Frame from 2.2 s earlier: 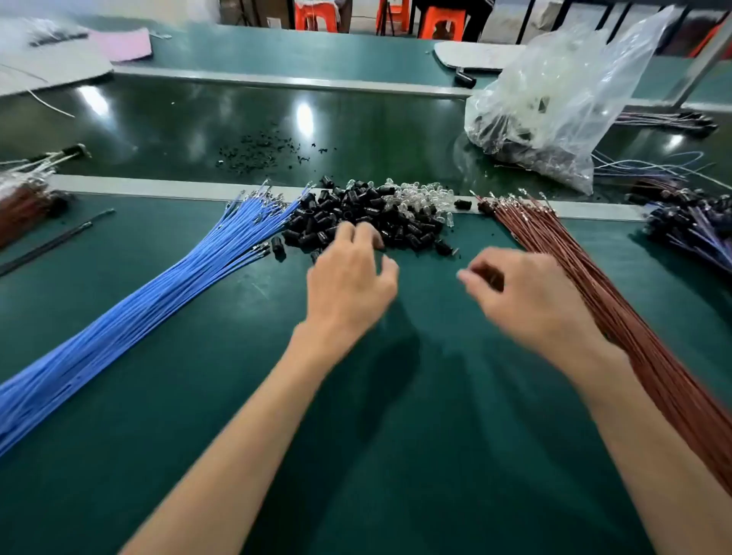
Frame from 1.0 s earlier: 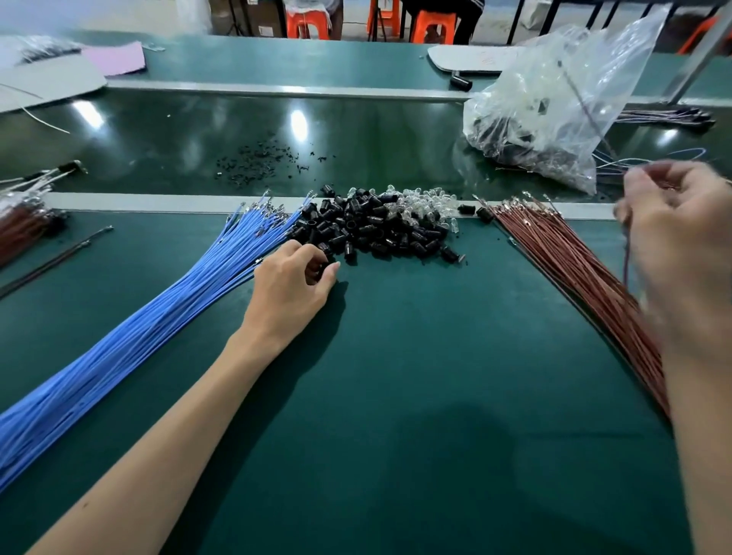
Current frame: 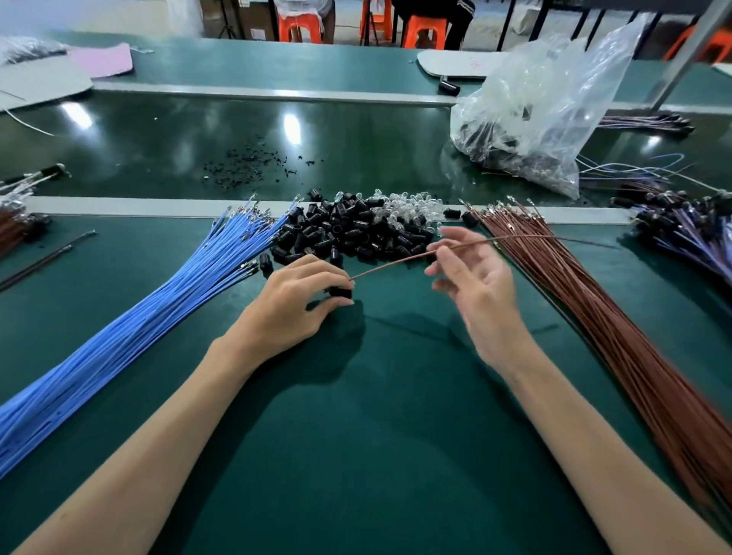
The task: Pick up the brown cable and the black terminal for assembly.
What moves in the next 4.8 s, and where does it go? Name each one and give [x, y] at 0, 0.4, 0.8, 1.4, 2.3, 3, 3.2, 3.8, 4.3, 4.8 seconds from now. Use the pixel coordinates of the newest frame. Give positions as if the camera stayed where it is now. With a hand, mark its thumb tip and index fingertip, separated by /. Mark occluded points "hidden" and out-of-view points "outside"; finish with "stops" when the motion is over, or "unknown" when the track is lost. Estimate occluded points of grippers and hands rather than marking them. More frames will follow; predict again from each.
brown cable: [486, 240] [452, 242] [470, 254] [481, 257] [489, 262] [490, 271] stops
left hand: [348, 300]/[350, 286] [349, 294]/[345, 282] [356, 308]/[353, 288] [358, 310]/[357, 295] [358, 305]/[360, 285] [354, 295]/[361, 290] [357, 301]/[362, 293] [356, 301]/[358, 290] [355, 301]/[358, 290] [354, 295]/[358, 303]
right hand: [437, 250]/[439, 234] [389, 259]/[377, 275] [377, 274]/[380, 275] [382, 270]/[385, 270] [364, 286]/[369, 288] [369, 290]/[373, 287] [368, 291]/[372, 286] [368, 290]/[375, 288] [366, 287]/[366, 287] [372, 283]/[373, 285]

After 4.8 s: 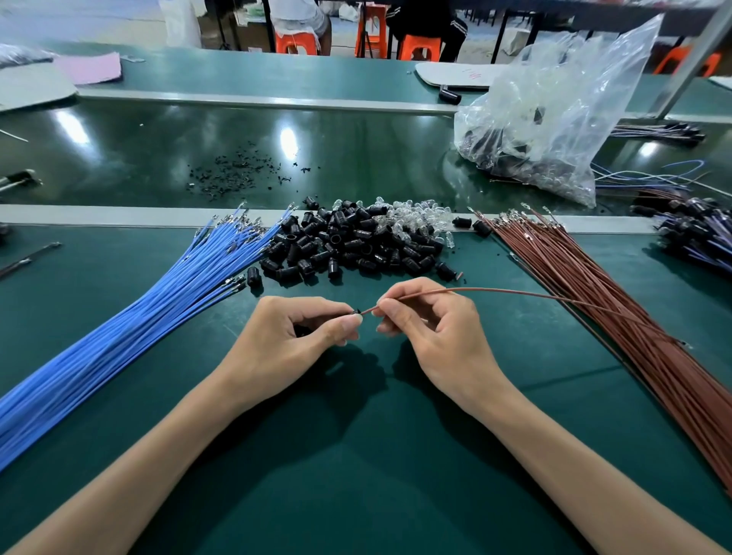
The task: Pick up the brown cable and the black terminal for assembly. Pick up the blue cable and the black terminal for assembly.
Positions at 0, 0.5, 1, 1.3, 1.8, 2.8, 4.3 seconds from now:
black terminal housing: [351, 314] [352, 318] [351, 316] [352, 314] [333, 301] [349, 315] [354, 334]
brown cable: [520, 292] [522, 299] [519, 293] [504, 294] [448, 272] [276, 346] [244, 355]
left hand: [357, 319]/[361, 327] [360, 324]/[365, 324] [362, 324]/[363, 310] [362, 324]/[362, 311] [341, 304]/[338, 299] [362, 318]/[354, 314] [366, 339]/[367, 324]
right hand: [377, 303]/[379, 306] [370, 311]/[372, 315] [379, 302]/[380, 308] [377, 300]/[375, 296] [445, 258]/[432, 274] [441, 259]/[440, 248] [282, 237]/[266, 238]

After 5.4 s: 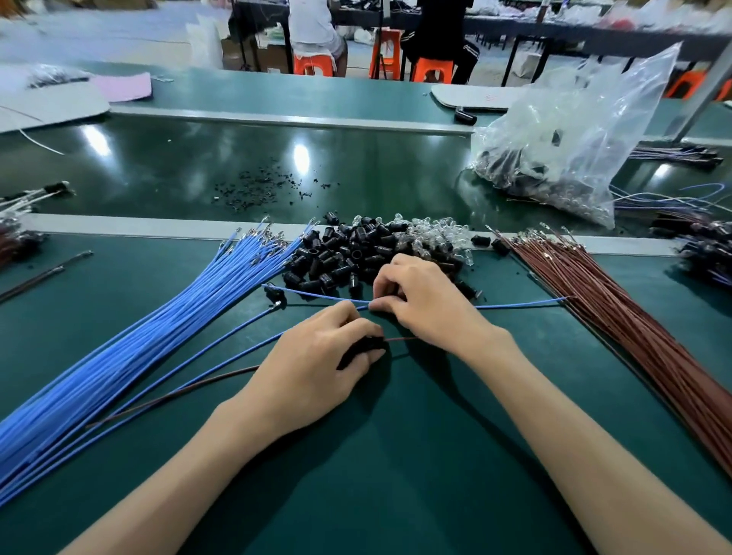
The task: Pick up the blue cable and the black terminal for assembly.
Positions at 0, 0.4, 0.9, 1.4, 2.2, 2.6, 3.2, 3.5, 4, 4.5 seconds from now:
black terminal housing: [368, 344] [353, 331] [346, 310] stops
blue cable: [417, 306] [442, 262] [507, 250] [476, 265] [510, 269] [498, 285] [504, 357] stops
left hand: [380, 351]/[382, 334] [367, 338]/[366, 324] [354, 316]/[358, 300] [353, 317]/[355, 307] [354, 324]/[357, 309] [353, 320]/[360, 309] [341, 310]/[351, 303] [343, 311]/[351, 302] [343, 307]/[349, 298] [333, 302]/[349, 308]
right hand: [369, 305]/[375, 300] [419, 259]/[410, 262] [470, 261]/[444, 274] [344, 321]/[379, 319] [368, 300]/[367, 303] [359, 307]/[360, 308] [366, 308]/[364, 297] [366, 297]/[361, 292] stops

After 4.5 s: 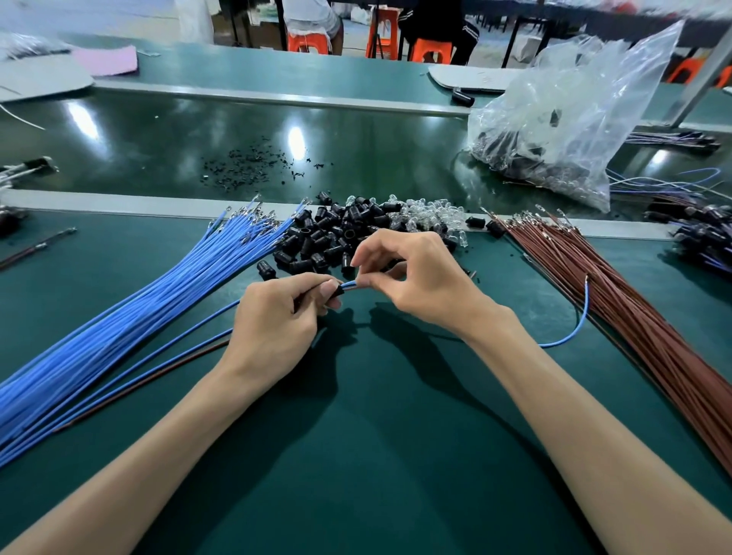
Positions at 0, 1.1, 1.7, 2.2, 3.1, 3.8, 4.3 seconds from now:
black terminal housing: [333, 292] [338, 287] [335, 290] [338, 288] [341, 303] [349, 304] [348, 301]
blue cable: [494, 333] [503, 333] [507, 335] [504, 334] [497, 356] [499, 360] [501, 364]
left hand: [325, 281]/[341, 288] [338, 293]/[342, 283] [341, 300]/[343, 288] [344, 295]/[351, 284] [346, 308]/[351, 300] [352, 312]/[351, 300] [358, 310]/[340, 297]
right hand: [359, 280]/[354, 268] [367, 276]/[360, 275] [370, 276]/[366, 281] [363, 284]/[358, 283] [363, 297]/[361, 298] [354, 308]/[357, 294] [375, 279]/[375, 285]

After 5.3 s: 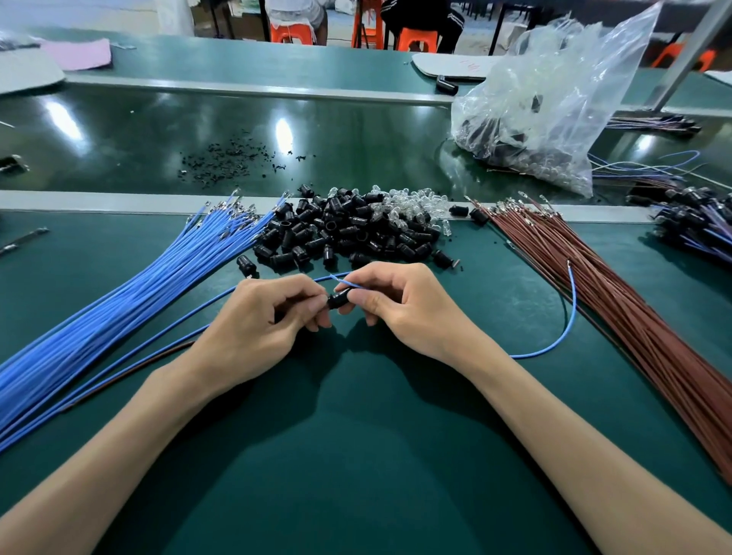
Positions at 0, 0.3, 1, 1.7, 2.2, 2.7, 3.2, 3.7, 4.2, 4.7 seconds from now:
black terminal housing: [340, 299] [340, 301] [343, 292] [348, 292] [339, 294] [333, 288] [326, 288] [336, 300] [335, 299] [327, 297]
brown cable: [246, 327] [245, 329] [232, 362] [222, 371] [219, 359] [223, 340] [218, 342] [225, 343] [222, 341] [219, 338]
left hand: [323, 301]/[333, 312] [329, 300]/[337, 315] [331, 288]/[319, 313] [337, 292]/[340, 284] [306, 267]/[314, 283] [334, 291]/[332, 279] [328, 298]/[328, 281] [337, 309]/[339, 292] [336, 306]/[340, 291] [327, 301]/[333, 289]
right hand: [346, 293]/[336, 288] [348, 293]/[336, 291] [352, 290]/[347, 290] [354, 289]/[353, 288] [350, 292]/[348, 292] [364, 273]/[355, 274] [368, 280]/[367, 285] [359, 289]/[360, 292] [375, 287]/[359, 283] [373, 290]/[361, 288]

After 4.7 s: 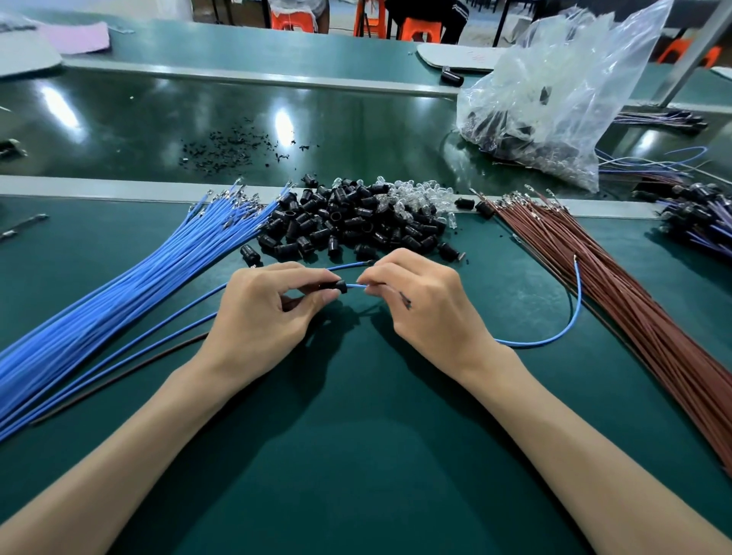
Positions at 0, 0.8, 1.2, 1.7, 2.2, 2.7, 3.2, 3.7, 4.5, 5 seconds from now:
black terminal housing: [333, 287] [326, 285] [328, 283] [306, 262] [324, 277] [330, 279] [342, 256] [326, 258] [339, 275] [327, 277]
brown cable: [224, 327] [217, 324] [218, 325] [206, 321] [217, 320] [220, 319] [219, 319] [209, 318] [196, 330] [194, 326]
blue cable: [489, 338] [440, 313] [371, 296] [307, 265] [270, 279] [239, 284] [238, 279] [215, 286] [200, 306] [203, 303]
left hand: [333, 292]/[339, 279] [322, 289]/[327, 283] [321, 289]/[327, 278] [303, 268]/[307, 255] [321, 282]/[328, 273] [330, 284]/[333, 273] [346, 261]/[348, 248] [333, 261]/[336, 250] [349, 276]/[351, 268] [346, 275]/[344, 275]
right hand: [379, 282]/[367, 279] [371, 288]/[367, 271] [365, 290]/[364, 282] [368, 278]/[372, 270] [376, 268]/[373, 274] [364, 273]/[364, 276] [377, 260]/[383, 254] [386, 256]/[383, 258] [374, 266]/[371, 268] [393, 245]/[391, 242]

